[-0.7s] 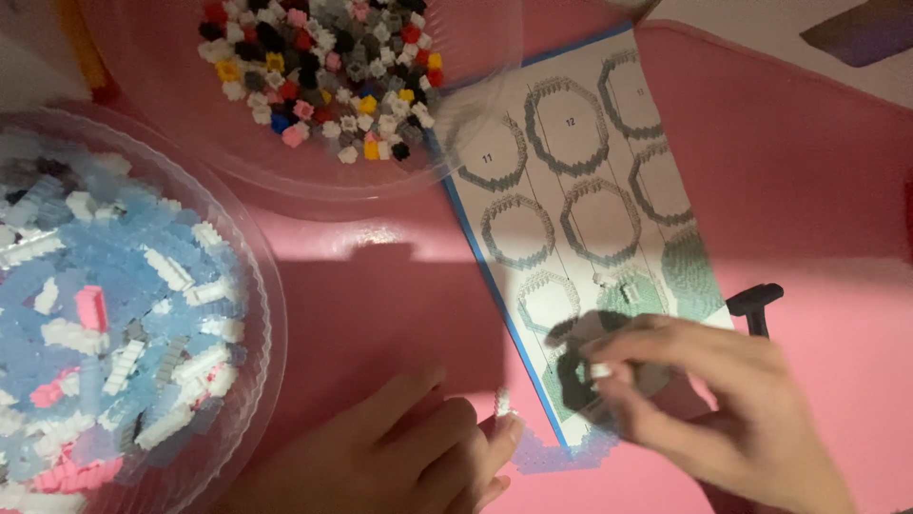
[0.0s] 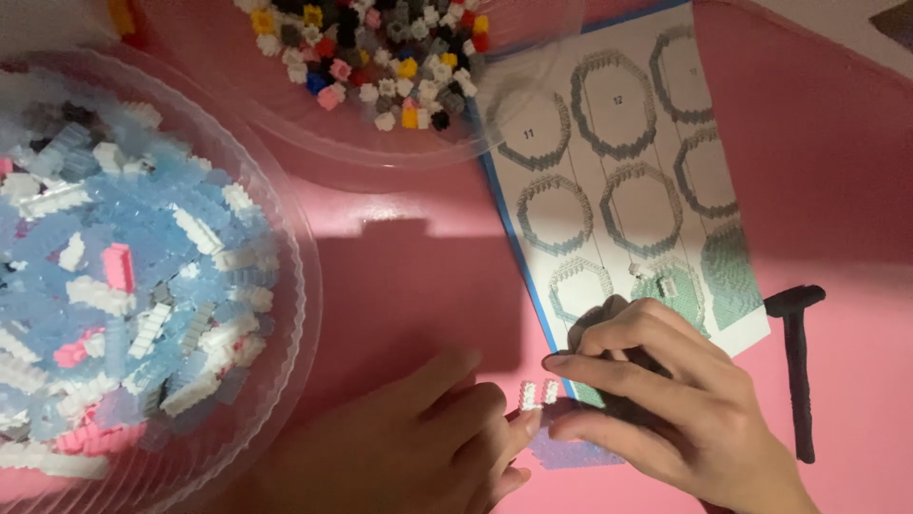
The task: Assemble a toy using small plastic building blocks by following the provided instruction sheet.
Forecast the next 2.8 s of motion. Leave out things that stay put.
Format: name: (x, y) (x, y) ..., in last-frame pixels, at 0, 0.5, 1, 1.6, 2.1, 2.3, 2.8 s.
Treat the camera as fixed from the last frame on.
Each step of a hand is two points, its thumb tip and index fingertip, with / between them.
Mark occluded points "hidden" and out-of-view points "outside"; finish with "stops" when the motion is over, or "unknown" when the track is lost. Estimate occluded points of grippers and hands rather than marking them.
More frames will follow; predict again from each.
small white building block: (551, 391) (548, 387) (546, 385) (544, 382) (537, 374) (534, 374) (534, 382)
left hand: (532, 455)/(476, 457) (514, 453)/(476, 454) (528, 450)/(471, 457) (521, 457)/(482, 442) (526, 447)/(481, 434) (514, 442)/(476, 441) (508, 453)/(479, 443)
right hand: (555, 425)/(551, 362) (545, 397)/(548, 370) (542, 389)/(547, 370) (536, 389)/(542, 366) (533, 393)/(534, 364) (530, 386)/(540, 371) (642, 281)/(650, 264)

